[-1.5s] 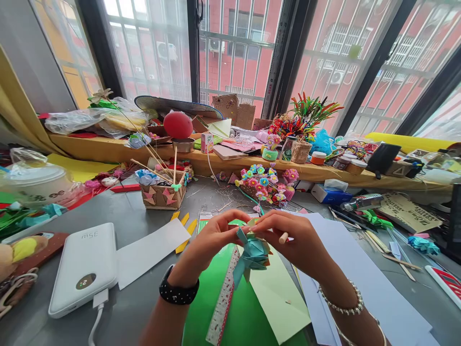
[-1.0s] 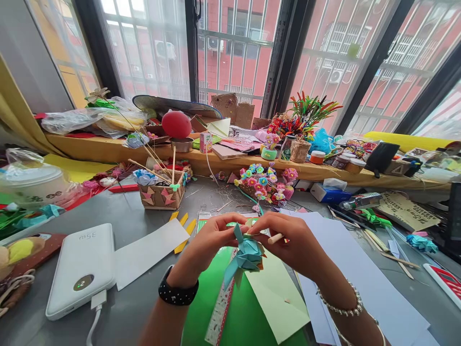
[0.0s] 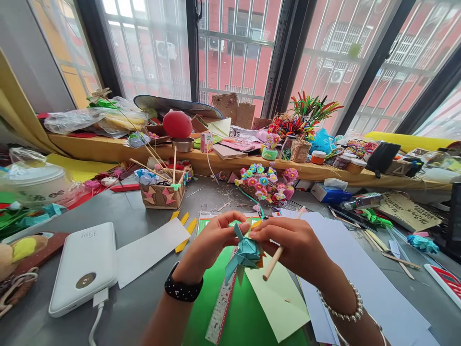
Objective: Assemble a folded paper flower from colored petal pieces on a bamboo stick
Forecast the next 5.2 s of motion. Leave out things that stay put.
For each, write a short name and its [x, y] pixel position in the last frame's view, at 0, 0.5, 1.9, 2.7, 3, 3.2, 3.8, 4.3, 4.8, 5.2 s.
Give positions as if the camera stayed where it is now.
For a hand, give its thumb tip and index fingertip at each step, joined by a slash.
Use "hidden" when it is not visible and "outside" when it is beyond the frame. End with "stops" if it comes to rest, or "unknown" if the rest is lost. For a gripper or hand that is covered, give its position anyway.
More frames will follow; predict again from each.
blue, green and yellow folded paper flower: [248, 250] [254, 246] [247, 239] [246, 242] [247, 243] [246, 241] [245, 244] [246, 236] [252, 239] [253, 244]
bamboo stick: [282, 247] [293, 245] [292, 245] [285, 247] [286, 250] [285, 249] [295, 250] [286, 242] [286, 229] [289, 230]
left hand: [252, 226]/[247, 228] [255, 227]/[252, 227] [247, 222]/[243, 227] [247, 222]/[248, 225] [248, 222]/[249, 226] [247, 221]/[250, 222] [244, 222]/[245, 223] [245, 221]/[242, 223] [250, 224]/[247, 224] [252, 225]/[247, 228]
right hand: [257, 240]/[253, 244] [264, 227]/[259, 229] [263, 233]/[258, 233] [261, 233]/[255, 236] [262, 235]/[257, 239] [260, 236]/[256, 239] [270, 234]/[251, 229] [268, 232]/[242, 221] [266, 228]/[244, 224] [269, 227]/[250, 232]

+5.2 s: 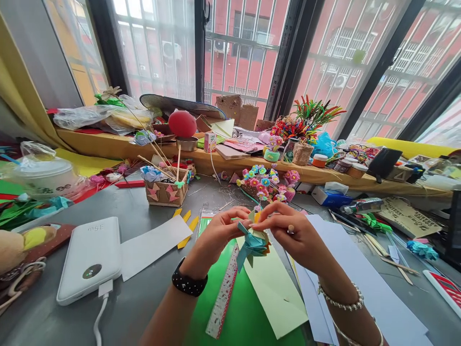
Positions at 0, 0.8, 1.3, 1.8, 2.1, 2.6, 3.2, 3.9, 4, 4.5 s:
blue, green and yellow folded paper flower: [255, 241] [258, 213] [261, 206] [261, 203] [261, 201] [263, 204] [263, 203] [261, 202] [264, 202] [256, 212]
bamboo stick: [291, 229] [306, 217] [301, 217] [305, 215] [302, 214] [304, 213] [302, 215] [295, 222] [297, 219] [280, 234]
left hand: [255, 223]/[250, 226] [248, 219]/[257, 218] [251, 224]/[262, 218] [248, 222]/[259, 219] [253, 223]/[261, 221] [255, 227]/[264, 227] [255, 227]/[264, 225] [264, 226]/[257, 195] [258, 222]/[254, 191] [262, 234]/[255, 193]
right hand: [271, 226]/[252, 230] [275, 209]/[276, 219] [269, 214]/[272, 217] [273, 212]/[273, 217] [271, 211]/[270, 216] [274, 208]/[274, 215] [276, 207]/[274, 214] [275, 213]/[270, 216] [278, 213]/[272, 215] [271, 221]/[262, 226]

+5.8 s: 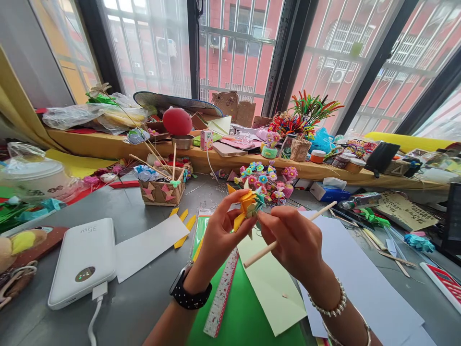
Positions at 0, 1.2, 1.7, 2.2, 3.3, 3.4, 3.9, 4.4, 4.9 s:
blue, green and yellow folded paper flower: [251, 204] [245, 202] [245, 204] [248, 207] [251, 209] [251, 210] [247, 214] [248, 217] [248, 210]
bamboo stick: [288, 236] [294, 200] [285, 219] [287, 218] [294, 219] [294, 218] [288, 220] [288, 224] [278, 221]
left hand: [256, 218]/[248, 192] [250, 210]/[240, 189] [251, 215]/[241, 191] [255, 219]/[246, 198] [247, 217]/[246, 215] [247, 217]/[245, 216] [243, 217]/[245, 219] [243, 218]/[245, 219] [250, 219]/[244, 194]
right hand: [264, 218]/[259, 220] [281, 201]/[267, 195] [265, 214]/[257, 214] [261, 215]/[254, 215] [256, 214]/[254, 215] [256, 215]/[253, 216] [254, 217]/[251, 219] stops

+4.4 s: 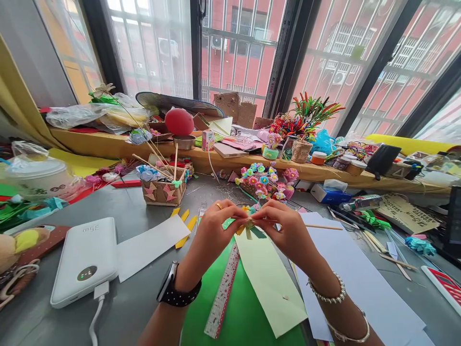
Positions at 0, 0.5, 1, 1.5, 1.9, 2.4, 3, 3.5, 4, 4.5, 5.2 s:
blue, green and yellow folded paper flower: [250, 218] [250, 211] [252, 208] [250, 206] [248, 210] [245, 210] [246, 218] [248, 227] [250, 232] [250, 228] [248, 205]
bamboo stick: [290, 225] [280, 222] [289, 221] [289, 220] [282, 220] [282, 221] hidden hidden hidden hidden [286, 220]
left hand: [245, 219]/[247, 219] [252, 219]/[246, 195] [244, 213]/[246, 210] [244, 216]/[247, 215] [245, 218]/[246, 219] [244, 215]/[246, 217] [245, 219]/[248, 221] [246, 220]/[249, 225] [245, 223]/[249, 228] [246, 222]/[249, 227] [249, 221]/[228, 182]
right hand: [256, 220]/[250, 220] [256, 219]/[252, 221] [259, 215]/[253, 217] [256, 217]/[251, 219] [255, 217]/[248, 221] [253, 219]/[250, 218] [251, 218]/[253, 224] [250, 224]/[255, 229] [253, 222]/[256, 234] [252, 223]/[255, 233] [259, 214]/[256, 219]

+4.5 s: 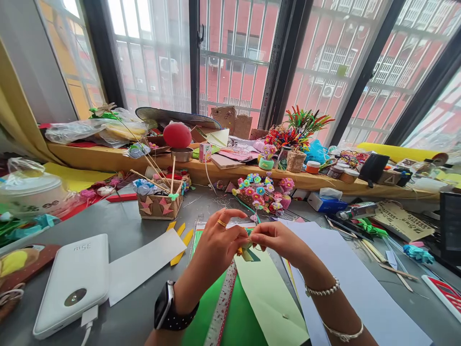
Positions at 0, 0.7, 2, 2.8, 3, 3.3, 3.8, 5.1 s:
blue, green and yellow folded paper flower: [247, 242] [245, 218] [243, 223] [240, 222] [241, 224] [242, 224] [247, 223] [239, 206]
bamboo stick: hidden [282, 233] [284, 238] [272, 237] [272, 239] [274, 244] [288, 239] [279, 216]
left hand: [243, 235]/[246, 241] [246, 235]/[225, 195] [248, 242]/[243, 215] [247, 239]/[242, 211] [248, 241]/[245, 214] [249, 241]/[246, 217] [251, 237]/[247, 211] [229, 216]/[227, 205]
right hand: [249, 237]/[253, 247] [255, 228]/[253, 233] [247, 241]/[242, 241] [249, 234]/[247, 237] [251, 234]/[247, 240] [251, 236]/[246, 239] [268, 225]/[266, 227] [258, 220]/[262, 224]

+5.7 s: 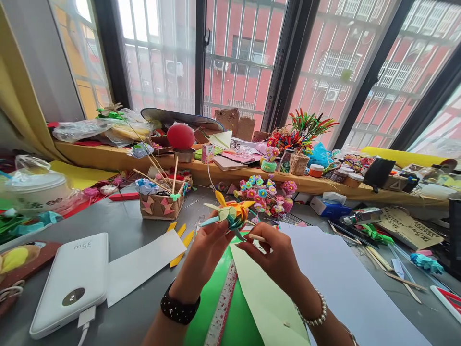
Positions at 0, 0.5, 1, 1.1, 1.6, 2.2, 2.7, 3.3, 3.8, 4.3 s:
blue, green and yellow folded paper flower: [233, 214] [255, 237] [257, 232] [257, 230] [258, 231] [259, 229] [262, 226] [263, 226] stops
bamboo stick: [283, 225] [284, 233] [280, 244] [279, 246] [283, 257] [286, 260] [286, 267] [287, 269] [291, 268] [293, 267]
left hand: [229, 219]/[236, 211] [255, 249]/[264, 225] [246, 239]/[253, 227] [245, 235]/[252, 229] [245, 238]/[252, 231] [245, 239]/[254, 233] [236, 257]/[257, 238] [247, 269]/[276, 255] [237, 251]/[257, 236] [243, 241]/[255, 238]
right hand: [242, 239]/[251, 246] [261, 233]/[257, 225] [262, 232]/[258, 227] [261, 233]/[258, 227] [262, 237]/[258, 231] [264, 238]/[259, 230] [264, 248]/[253, 239] [268, 254]/[262, 262] [272, 251]/[254, 239] [271, 246]/[259, 236]

